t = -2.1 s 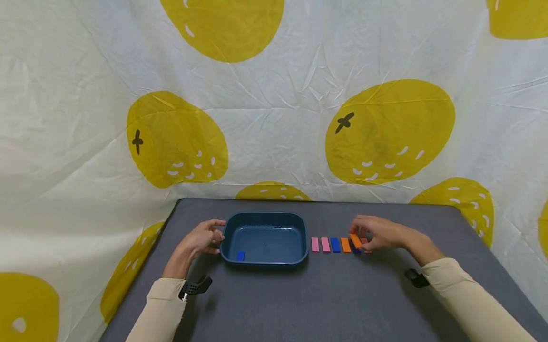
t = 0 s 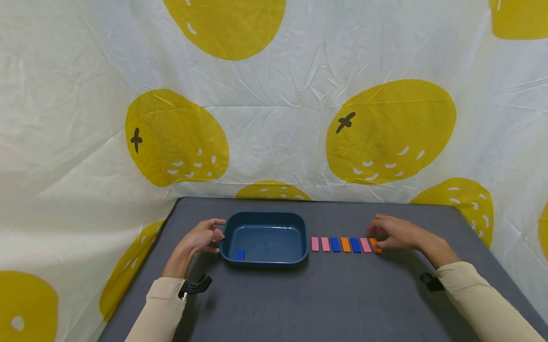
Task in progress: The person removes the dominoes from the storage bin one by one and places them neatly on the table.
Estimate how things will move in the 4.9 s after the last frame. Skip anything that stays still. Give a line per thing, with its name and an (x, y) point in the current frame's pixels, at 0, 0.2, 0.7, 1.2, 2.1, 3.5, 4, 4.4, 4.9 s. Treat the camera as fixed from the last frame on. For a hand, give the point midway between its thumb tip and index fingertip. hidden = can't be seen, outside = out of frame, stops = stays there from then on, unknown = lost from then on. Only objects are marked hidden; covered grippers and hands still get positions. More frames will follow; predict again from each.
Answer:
right hand: (378, 241) (373, 237) (351, 229) (331, 223) (300, 223) (263, 240) (253, 249) (247, 255) (250, 257)

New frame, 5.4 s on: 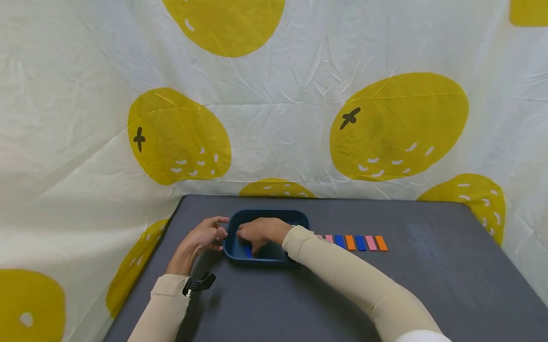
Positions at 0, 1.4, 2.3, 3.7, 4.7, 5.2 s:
blue domino: (248, 252) (257, 241) (272, 236) (310, 231) (339, 230) (354, 232)
right hand: (251, 251) (262, 242) (278, 239) (316, 234) (345, 233) (361, 235)

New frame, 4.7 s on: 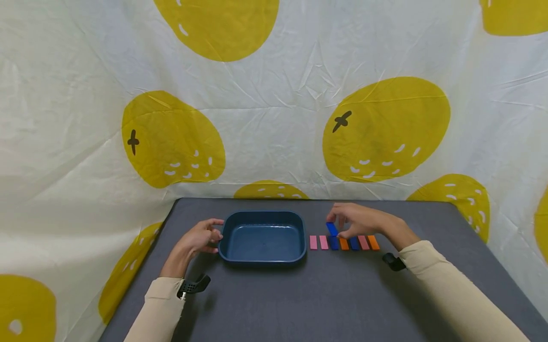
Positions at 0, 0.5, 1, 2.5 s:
blue domino: (332, 229) (347, 232) (364, 234) (383, 243)
right hand: (338, 232) (354, 234) (370, 236) (388, 245)

